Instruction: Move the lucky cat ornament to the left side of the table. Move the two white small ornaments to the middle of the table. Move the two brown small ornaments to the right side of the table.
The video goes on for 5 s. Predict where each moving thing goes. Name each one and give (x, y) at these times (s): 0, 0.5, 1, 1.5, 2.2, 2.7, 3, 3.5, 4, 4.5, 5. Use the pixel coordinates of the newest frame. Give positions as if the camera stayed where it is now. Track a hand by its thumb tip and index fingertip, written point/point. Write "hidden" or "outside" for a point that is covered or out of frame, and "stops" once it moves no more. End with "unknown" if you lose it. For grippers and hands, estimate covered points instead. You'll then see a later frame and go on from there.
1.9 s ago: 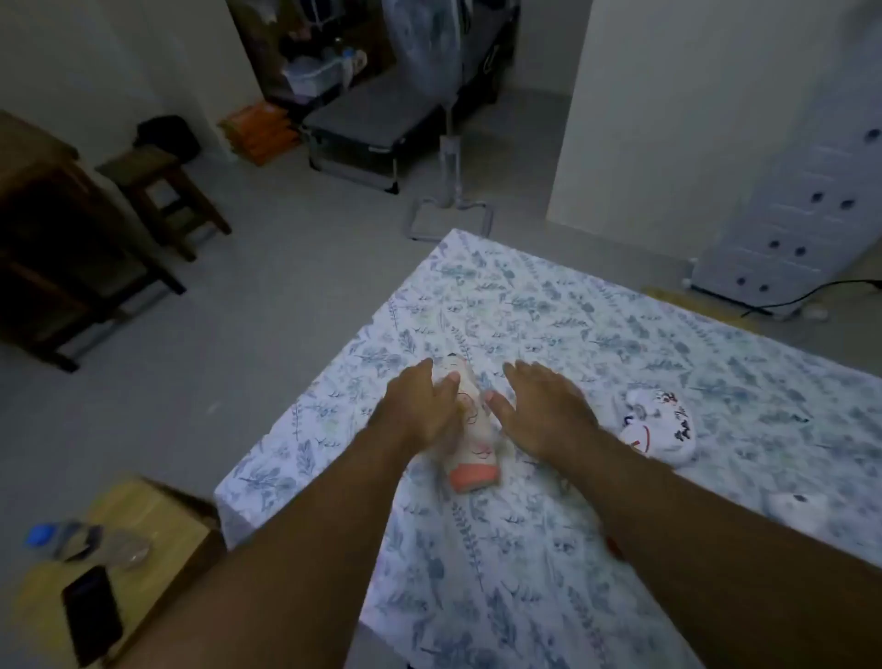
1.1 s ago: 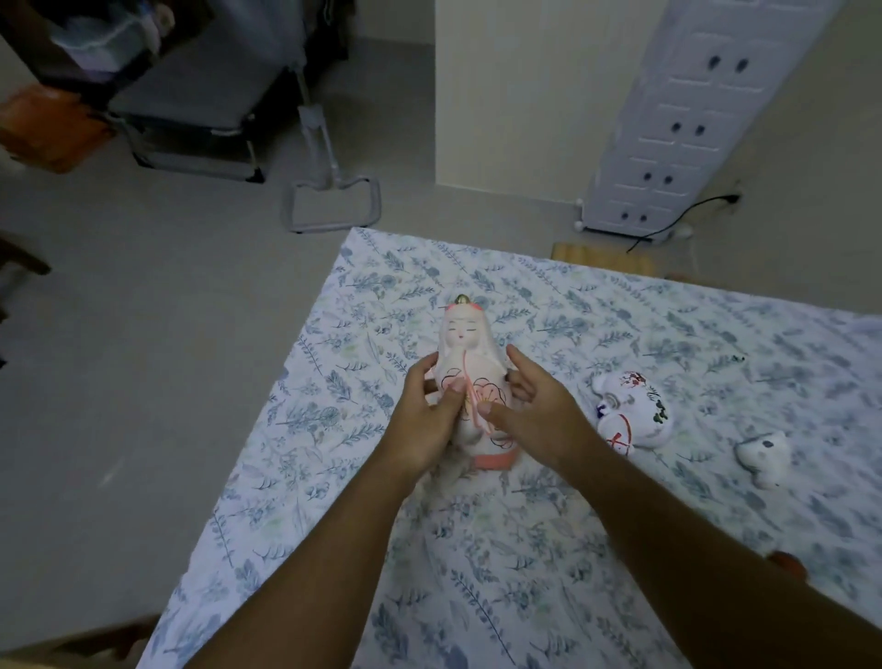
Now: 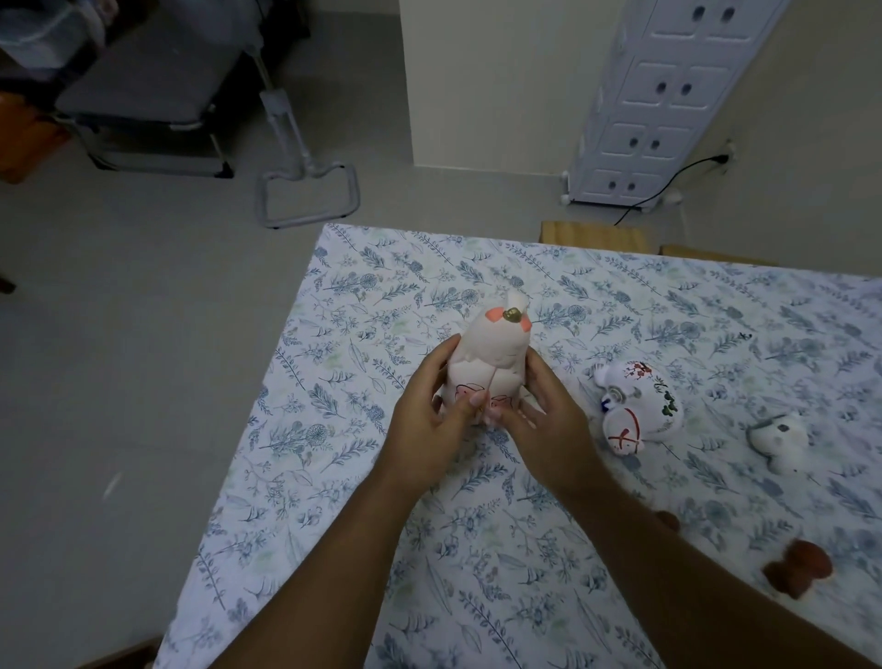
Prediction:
white ceramic ornament with red and blue markings: (638, 406) (638, 406) (638, 406) (638, 406) (677, 399) (654, 403) stops
small plain white figurine: (780, 441) (780, 441) (780, 441) (780, 441) (757, 418) (704, 408) (708, 412) (727, 422) stops
small brown figurine: (666, 521) (666, 521) (666, 521) (666, 521) (666, 521) (666, 521) (666, 521) (666, 521) (669, 528) (727, 537) (841, 462)
small brown figurine: (798, 567) (798, 567) (798, 567) (798, 567) (798, 567) (798, 567) (798, 567) (798, 567) (804, 573) (815, 572) outside
left hand: (478, 391)/(463, 339) (480, 391)/(459, 340) (557, 456)/(513, 382) (703, 455)/(664, 440) (703, 419)/(647, 374) (635, 418)/(642, 377) (632, 410)/(643, 377) (660, 434)/(656, 358) (687, 541)/(655, 514) (732, 554)/(719, 528) (838, 477)/(845, 449)
right hand: (491, 410)/(508, 344) (493, 416)/(513, 355) (588, 440)/(601, 387) (786, 484)/(797, 444) (745, 436)/(753, 393) (709, 431)/(694, 394) (721, 430)/(700, 407) (722, 451)/(716, 392) (787, 547)/(809, 525) (796, 571)/(809, 534) (878, 476)/(879, 435)

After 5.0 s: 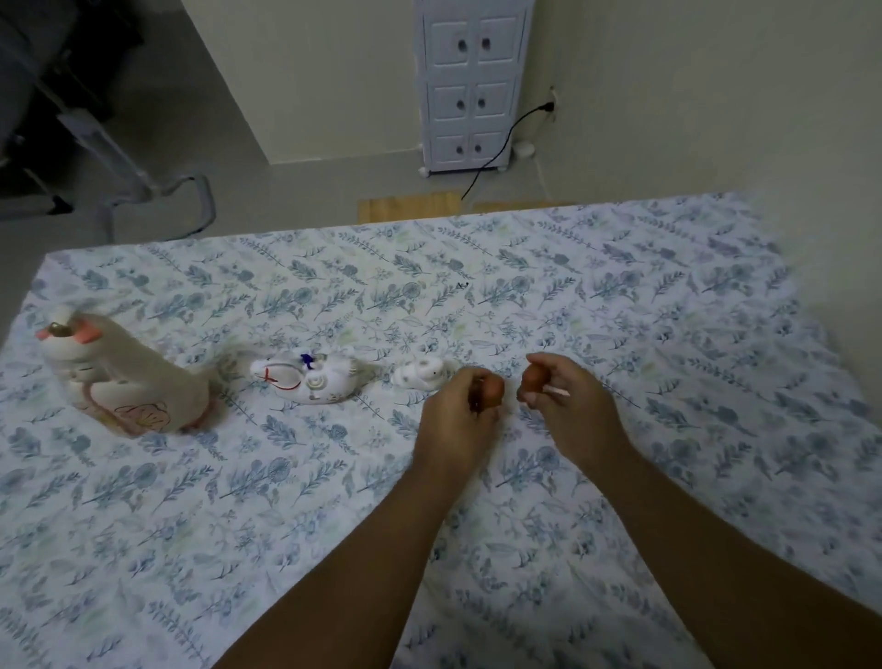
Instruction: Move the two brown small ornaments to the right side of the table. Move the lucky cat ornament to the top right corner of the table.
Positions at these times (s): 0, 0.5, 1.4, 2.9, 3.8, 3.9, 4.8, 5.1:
tall cream kimono figurine (lucky cat ornament): (121, 378) (121, 378) (121, 378) (102, 411) (766, 268) (793, 252) (794, 233) (782, 230)
small brown figurine: (487, 392) (490, 364) hidden (492, 363) stops
small brown figurine: (533, 381) (531, 359) (523, 363) stops
left hand: (492, 406)/(494, 378) (497, 380)/(497, 358) (443, 408)/(425, 365) outside (780, 225)/(804, 210) (802, 212)/(826, 203) (805, 184)/(827, 177) (774, 188)/(773, 178)
right hand: (532, 395)/(527, 359) (521, 381)/(525, 346) (478, 387)/(486, 343) (50, 476)/(43, 389) (774, 290)/(849, 240) (793, 266)/(874, 230) (791, 240)/(862, 216) (810, 238)/(860, 228)

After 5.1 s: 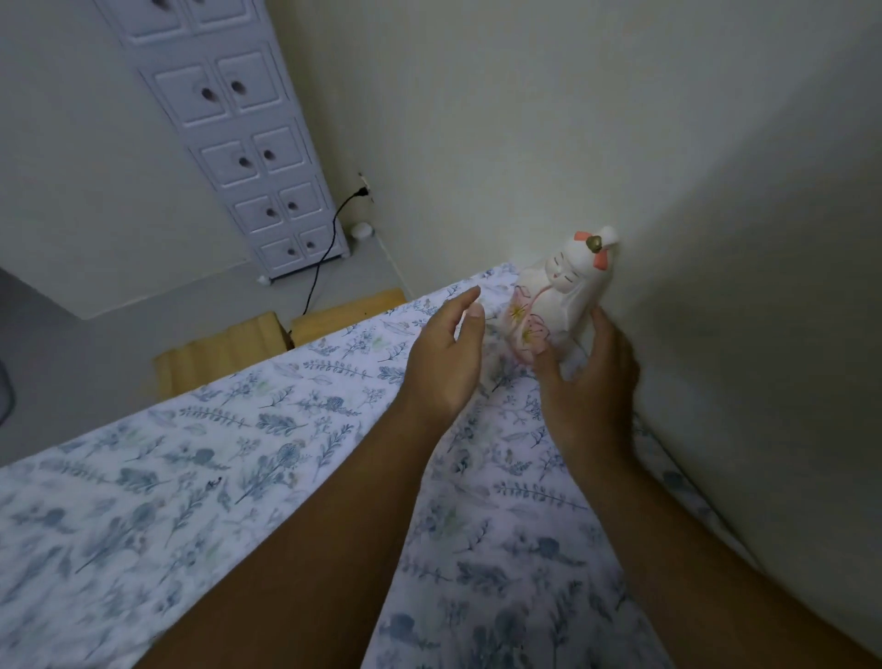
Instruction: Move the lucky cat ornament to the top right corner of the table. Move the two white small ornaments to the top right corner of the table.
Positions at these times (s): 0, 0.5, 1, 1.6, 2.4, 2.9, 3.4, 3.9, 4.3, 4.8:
white ceramic ornament with red and blue markings: outside outside outside outside (517, 439) (558, 409) (552, 411) (569, 397) (569, 414) (567, 417)
small plain white figurine: outside outside outside outside (587, 463) (602, 472) (597, 460) (606, 454) (600, 475) (598, 478)
left hand: (475, 303)/(481, 284) outside/(13, 568) outside outside (514, 471)/(499, 426) (561, 438)/(546, 396) (555, 443)/(536, 402) (574, 429)/(558, 389) (576, 450)/(558, 407) (561, 465)/(517, 403)
right hand: (536, 340)/(583, 309) (159, 632)/(180, 552) outside/(109, 650) outside (583, 482)/(598, 451) (584, 505)/(598, 440) (565, 485)/(597, 441) (566, 468)/(603, 439) (563, 487)/(605, 463) (559, 499)/(607, 456)

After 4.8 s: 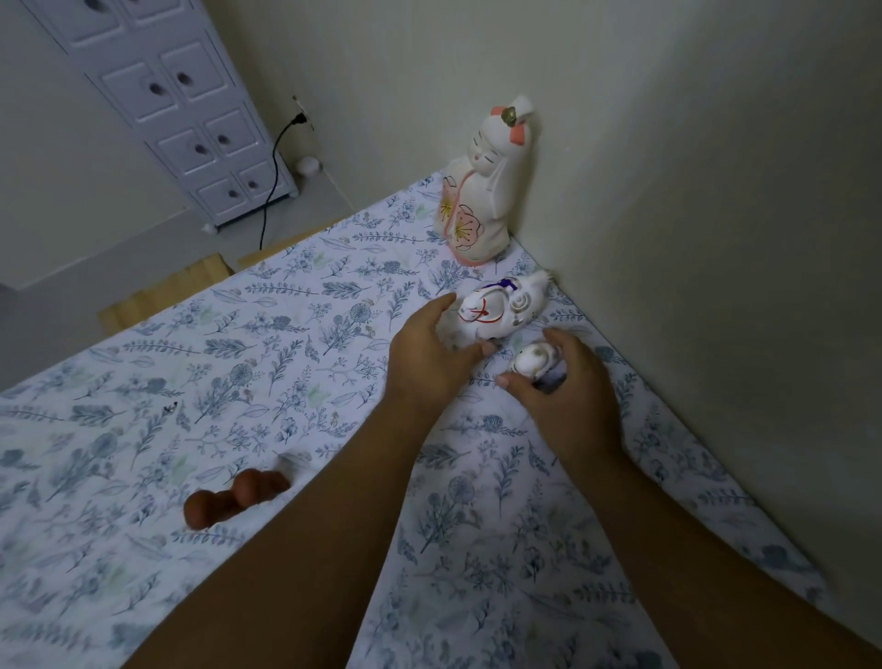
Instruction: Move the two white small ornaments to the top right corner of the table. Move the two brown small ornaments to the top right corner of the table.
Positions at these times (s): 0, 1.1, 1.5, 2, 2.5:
small brown figurine: (209, 508) (231, 506) (481, 463) (591, 414) (587, 427)
small brown figurine: (258, 487) (297, 502) (547, 467) (639, 451) (640, 467)
left hand: (495, 345)/(454, 297) (255, 532)/(239, 501) (501, 487)/(501, 452) (611, 441)/(609, 408) (600, 449)/(602, 402)
right hand: (497, 378)/(540, 336) (287, 533)/(290, 497) (537, 483)/(550, 454) (625, 455)/(631, 451) (624, 478)/(636, 475)

